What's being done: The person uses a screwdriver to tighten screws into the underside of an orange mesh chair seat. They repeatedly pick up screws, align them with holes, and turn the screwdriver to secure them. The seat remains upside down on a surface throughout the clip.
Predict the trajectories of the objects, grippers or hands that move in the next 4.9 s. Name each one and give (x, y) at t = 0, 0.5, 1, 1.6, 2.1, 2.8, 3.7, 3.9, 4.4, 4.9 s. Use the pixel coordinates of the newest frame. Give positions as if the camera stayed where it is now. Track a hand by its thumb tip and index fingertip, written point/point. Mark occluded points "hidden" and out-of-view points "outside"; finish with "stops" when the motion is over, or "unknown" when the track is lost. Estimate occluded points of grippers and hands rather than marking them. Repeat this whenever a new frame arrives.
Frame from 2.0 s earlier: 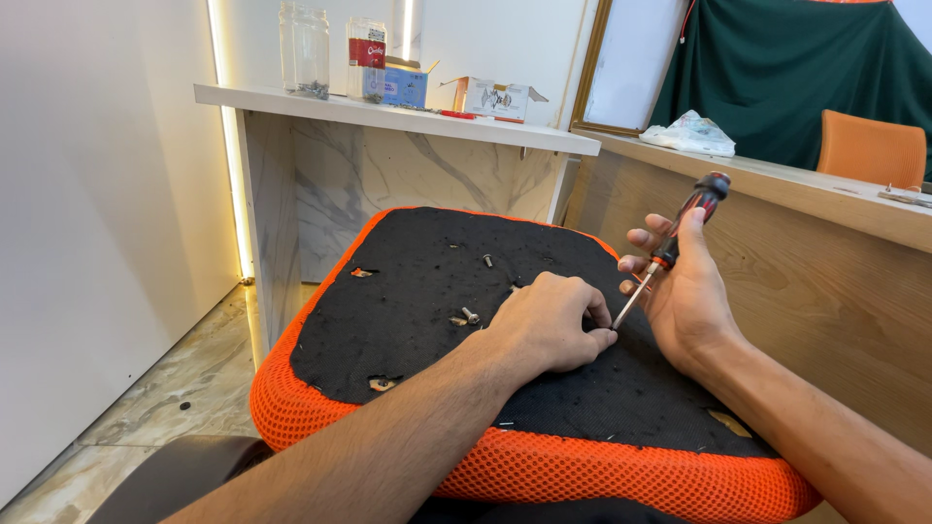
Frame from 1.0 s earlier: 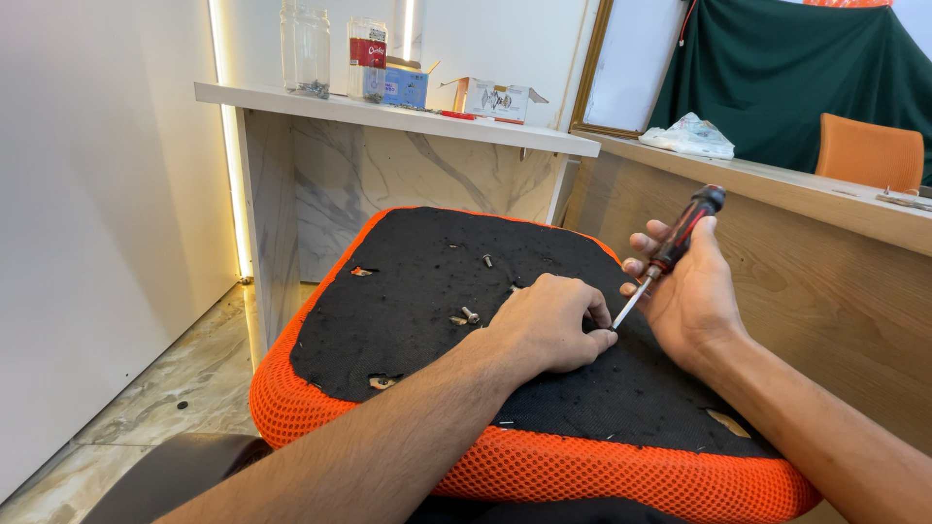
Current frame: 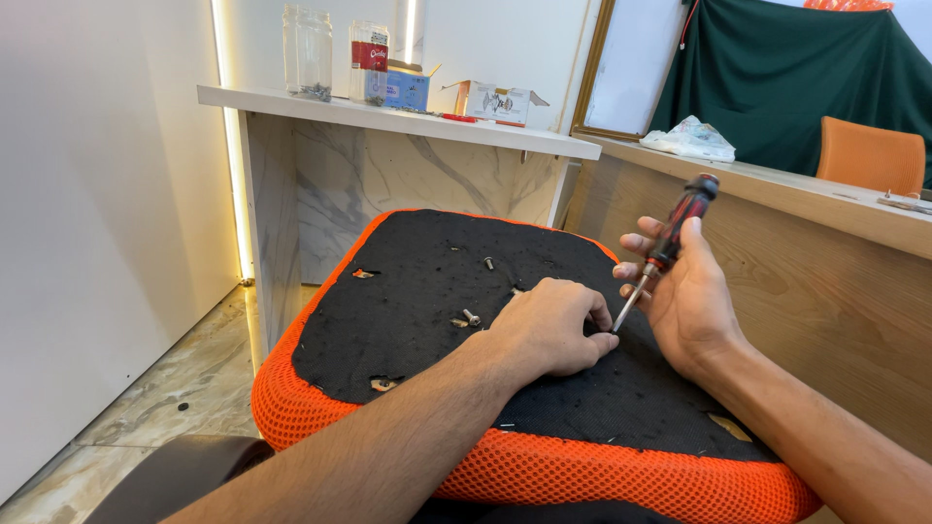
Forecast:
left hand: (611, 349)/(602, 337) (610, 348)/(602, 335) (615, 351)/(591, 321) (599, 321)/(556, 309) (588, 325)/(557, 310) stops
right hand: (696, 221)/(644, 225) (700, 221)/(650, 223) (692, 221)/(642, 219) (693, 220)/(646, 223) (691, 221)/(641, 222) (676, 217)/(651, 228) (675, 219)/(639, 226) (675, 224)/(644, 237) (697, 225)/(650, 232) (699, 224)/(644, 230)

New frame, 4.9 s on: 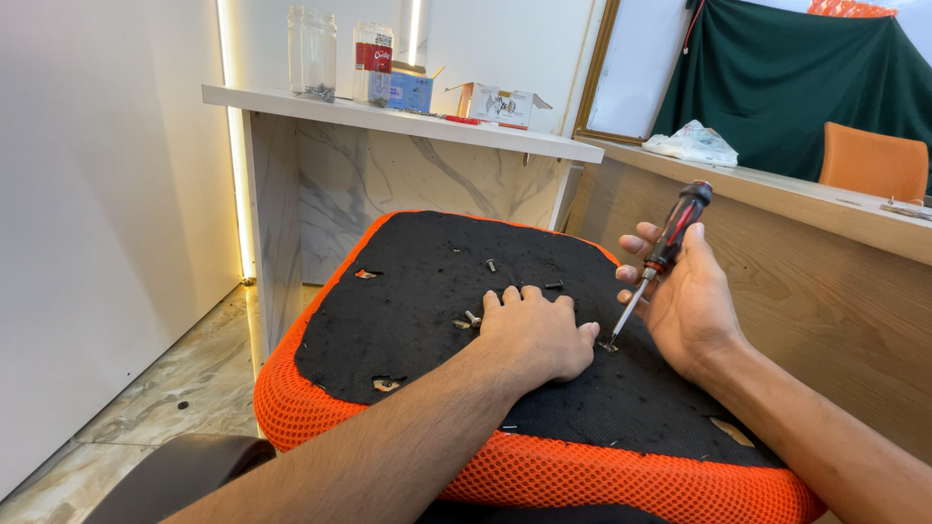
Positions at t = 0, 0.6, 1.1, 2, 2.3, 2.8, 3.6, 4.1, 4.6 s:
right hand: (699, 228)/(643, 233) (686, 223)/(642, 227) (685, 224)/(636, 226) (708, 217)/(647, 226) (676, 213)/(651, 224) (652, 225)/(646, 233) (683, 226)/(645, 233) stops

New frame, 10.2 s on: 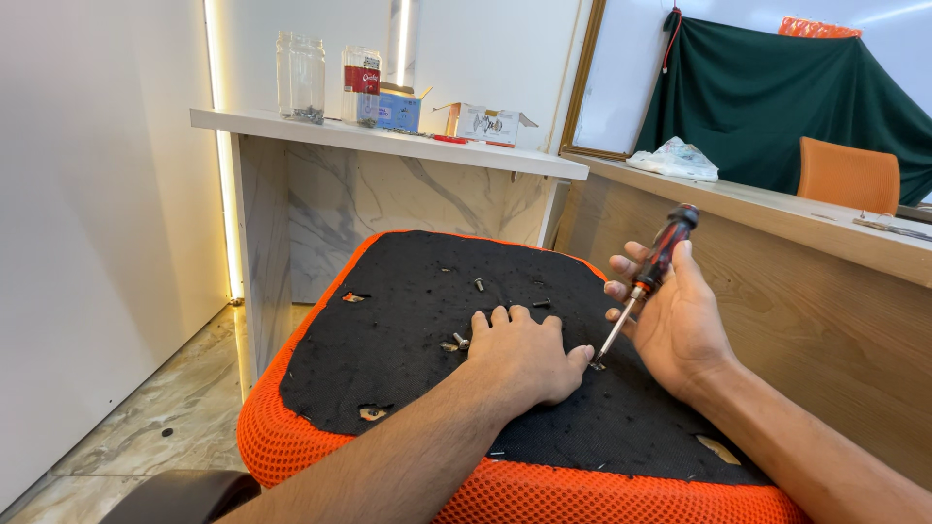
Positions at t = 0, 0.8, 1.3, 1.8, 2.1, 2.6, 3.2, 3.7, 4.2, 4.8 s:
red and black screwdriver: (648, 278) (646, 272) (644, 271) (646, 271) (626, 278) (628, 278) (637, 261) (636, 264) (641, 265) (645, 271)
left hand: (587, 356)/(547, 335) (588, 357)/(548, 336) (588, 358)/(548, 337) (592, 360)/(552, 340) (592, 370)/(556, 361) (595, 371)/(571, 353) (604, 365)/(594, 362) (604, 365)/(588, 365) (599, 368)/(558, 350) (601, 368)/(551, 351)
right hand: (686, 244)/(629, 249) (654, 244)/(638, 254) (650, 244)/(632, 254) (650, 238)/(632, 249) (648, 249)/(609, 254) (658, 247)/(613, 250) (661, 236)/(620, 242) (652, 238)/(626, 241) (662, 234)/(634, 239) (674, 242)/(620, 250)

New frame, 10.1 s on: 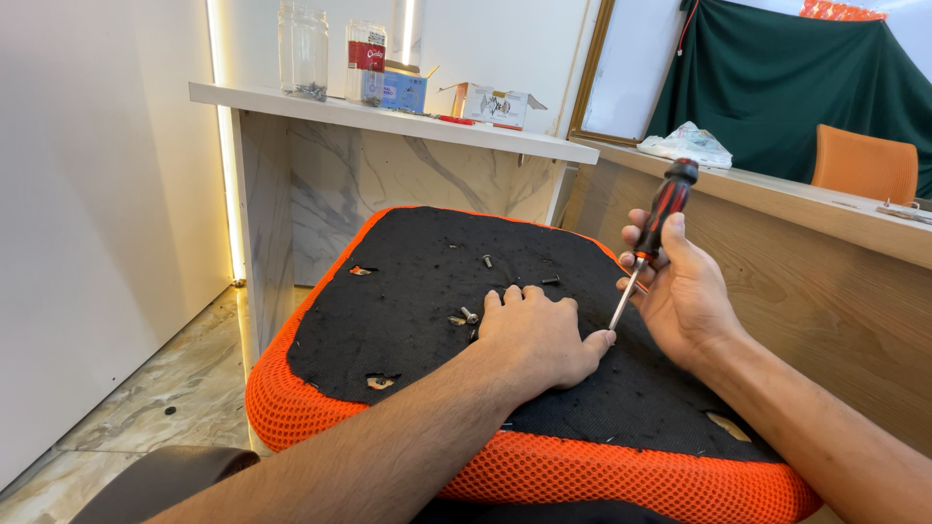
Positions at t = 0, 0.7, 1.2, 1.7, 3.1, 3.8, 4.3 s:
red and black screwdriver: (648, 245) (665, 254) (666, 260) (669, 256) (669, 250) (656, 253) (650, 250)
right hand: (678, 216)/(638, 220) (671, 220)/(650, 230) (661, 221)/(652, 228) (697, 215)/(659, 230) (675, 215)/(657, 227) (689, 220)/(643, 224) (690, 218)/(638, 222)

